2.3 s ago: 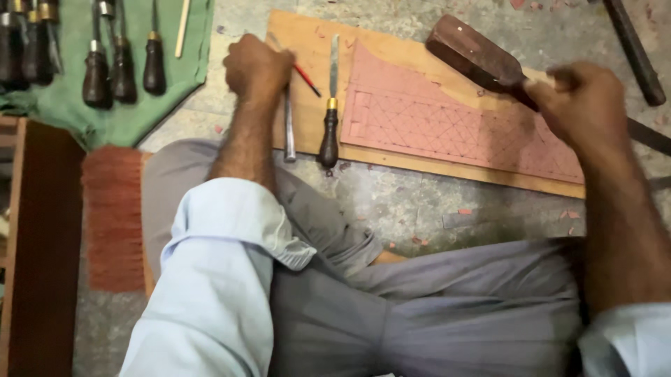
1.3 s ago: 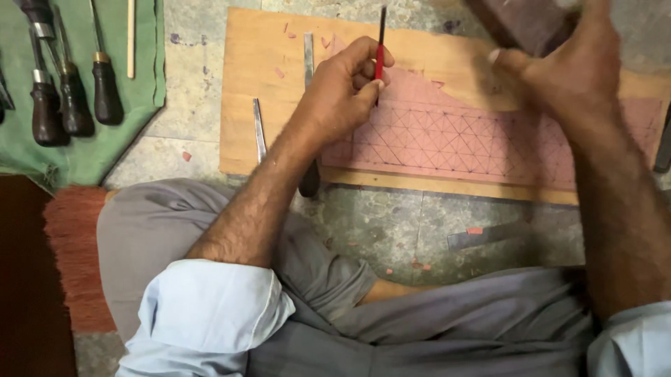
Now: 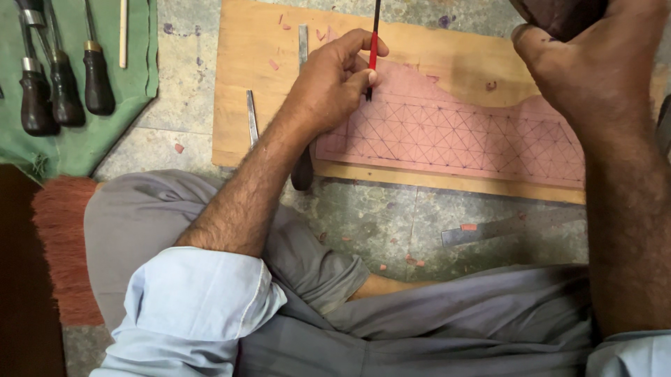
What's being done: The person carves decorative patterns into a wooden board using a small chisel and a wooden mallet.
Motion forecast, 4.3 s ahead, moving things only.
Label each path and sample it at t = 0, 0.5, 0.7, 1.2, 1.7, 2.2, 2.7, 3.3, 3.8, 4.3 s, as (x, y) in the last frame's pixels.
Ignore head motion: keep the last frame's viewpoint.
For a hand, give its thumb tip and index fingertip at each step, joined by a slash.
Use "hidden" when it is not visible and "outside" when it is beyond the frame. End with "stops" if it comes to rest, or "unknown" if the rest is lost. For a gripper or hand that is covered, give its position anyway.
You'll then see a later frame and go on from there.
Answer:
small red-handled chisel: (373, 48) (378, 51) (382, 51) (379, 49) (375, 49) (378, 55) (377, 57) (371, 61) (371, 66) (371, 69)
dark wooden mallet: (566, 15) (579, 17) (537, 19) (533, 20) (528, 20) (513, 17) (505, 16) (511, 19) (508, 25) (487, 33)
left hand: (373, 76)/(382, 52) (375, 77)/(385, 59) (377, 77)/(386, 59) (375, 74)/(385, 58) (372, 77)/(379, 64) (371, 83)/(379, 70) (370, 85)/(376, 74) (367, 89)/(372, 79) (365, 93)/(371, 83) (362, 92)/(371, 87)
right hand: (544, 44)/(557, 23) (551, 34)/(559, 47) (538, 31)/(547, 44) (509, 39)/(532, 1) (494, 39)/outside (493, 48)/outside (509, 54)/outside (475, 41)/outside (477, 48)/outside (464, 66)/outside

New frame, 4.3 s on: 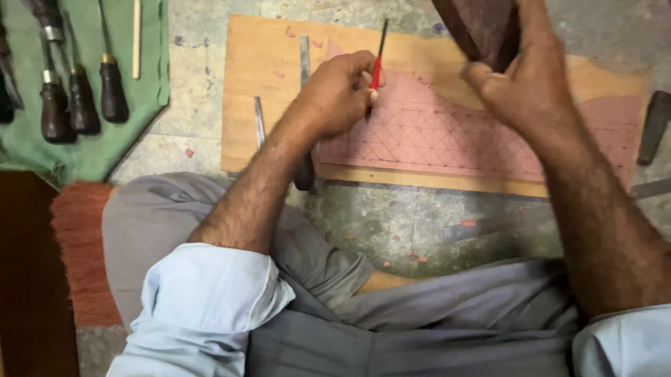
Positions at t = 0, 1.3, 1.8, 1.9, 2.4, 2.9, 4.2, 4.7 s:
small red-handled chisel: (376, 69) (370, 62) (383, 71) (383, 71) (382, 74) (384, 78) (378, 90) (336, 118)
dark wooden mallet: (489, 34) (525, 85) (505, 40) (503, 40) (510, 44) (510, 46) (483, 43) (529, 85)
left hand: (368, 91)/(377, 86) (370, 85)/(373, 72) (377, 94)/(379, 82) (379, 97)/(381, 84) (377, 98)/(379, 86) (379, 104)/(379, 93) (371, 113)/(370, 105) (353, 143)/(349, 126)
right hand: (467, 65)/outside (513, 14)/(520, 35) (494, 50)/(496, 37) (481, 51)/(490, 43) (479, 51)/(492, 32) (479, 55)/(492, 44) (489, 72)/(499, 49) (500, 23)/(516, 47)

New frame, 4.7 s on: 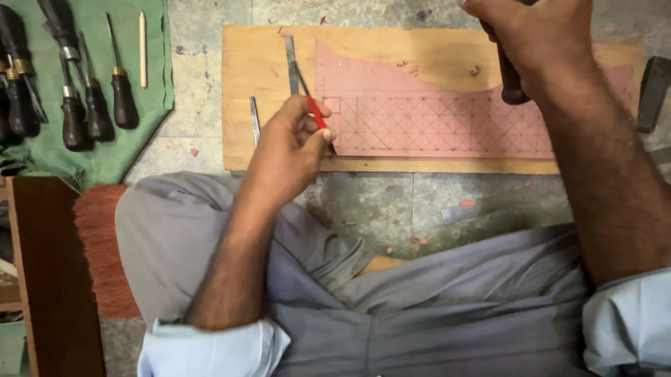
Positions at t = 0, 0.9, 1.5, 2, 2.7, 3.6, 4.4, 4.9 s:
small red-handled chisel: (315, 109) (348, 74) (350, 74) (350, 76) (351, 80) (348, 85) stops
dark wooden mallet: (507, 58) (453, 12) (453, 14) (452, 15) (461, 14) (453, 10) (450, 11) (449, 17)
left hand: (334, 133)/(329, 116) (350, 101)/(356, 84) (349, 102)/(356, 88) (348, 104)/(353, 93) (347, 109)/(351, 98) (347, 112)/(350, 105) stops
right hand: outside/(490, 18) (423, 35)/outside (443, 47)/(461, 11) (430, 43)/outside (430, 40)/outside (427, 45)/outside (423, 42)/outside (419, 45)/outside

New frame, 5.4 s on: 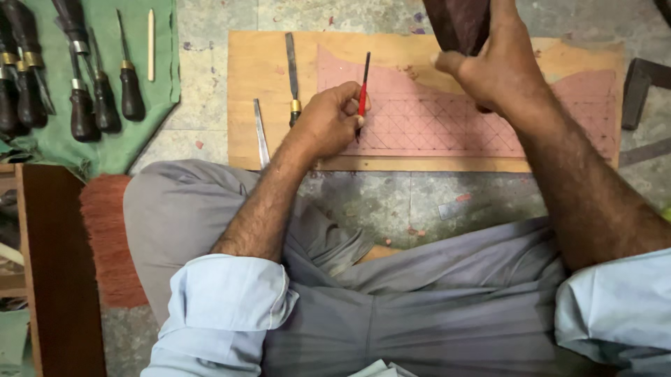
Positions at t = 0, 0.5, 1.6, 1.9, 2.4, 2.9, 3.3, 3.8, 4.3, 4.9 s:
small red-handled chisel: (363, 96) (363, 99) (364, 103) (361, 104) (362, 108) (360, 110) (362, 111) (302, 128) (343, 104) (361, 100)
dark wooden mallet: (461, 29) (459, 31) (447, 43) (441, 38) (436, 47) (439, 49) (431, 61) (457, 25) (434, 34) (423, 32)
left hand: (360, 121)/(364, 112) (359, 122)/(362, 114) (361, 125)/(361, 118) (360, 126)/(364, 119) (363, 128)/(364, 121) (362, 131)/(363, 124) (361, 131)/(364, 125) (325, 134)/(316, 127) (352, 120)/(348, 102) (361, 121)/(367, 106)
right hand: (438, 58)/outside (433, 61)/outside (466, 73)/(456, 9) (455, 68)/(454, 7) (451, 79)/(446, 20) (455, 78)/(445, 19) (448, 89)/(438, 38) (448, 65)/outside (426, 72)/(447, 0) (431, 64)/outside

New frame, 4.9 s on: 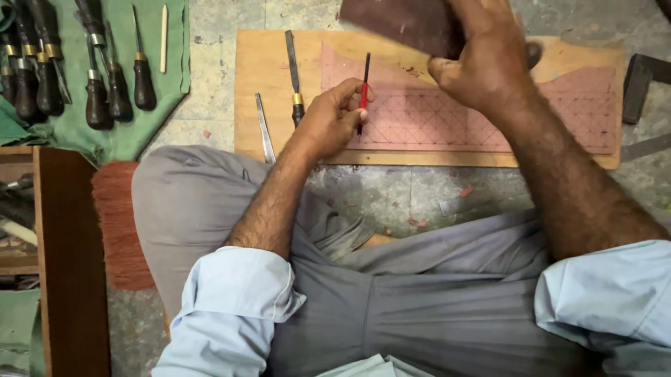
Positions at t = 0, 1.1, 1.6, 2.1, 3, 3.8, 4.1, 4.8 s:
small red-handled chisel: (364, 94) (364, 97) (364, 94) (363, 100) (275, 116) (305, 126) (312, 127) (317, 126)
dark wooden mallet: (428, 26) (427, 33) (433, 20) (426, 18) (415, 76) (401, 65) (312, 42) (288, 84)
left hand: (364, 115)/(370, 101) (368, 116)/(375, 102) (364, 114)/(370, 103) (365, 121)/(371, 108) (297, 116)/(287, 111) (323, 124)/(317, 125) (328, 127)/(322, 125) (331, 125)/(324, 123)
right hand: (435, 58)/outside (442, 64)/(433, 1) (423, 57)/outside (420, 63)/outside (422, 109)/(422, 57) (407, 96)/(403, 41) (354, 69)/(316, 4) (309, 74)/(284, 51)

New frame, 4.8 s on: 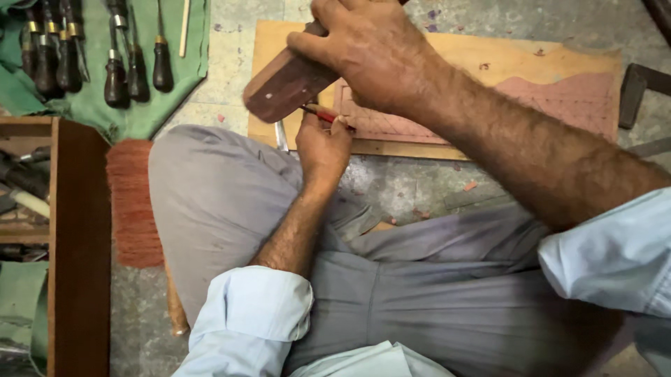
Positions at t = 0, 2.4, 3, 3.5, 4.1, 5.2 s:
small red-handled chisel: (326, 116) (334, 115) (338, 119) stops
dark wooden mallet: (307, 71) hidden (324, 71) (323, 72) (321, 75) (327, 74)
left hand: (340, 116)/(333, 113) (349, 118)/(341, 117) (351, 119)/(344, 118) stops

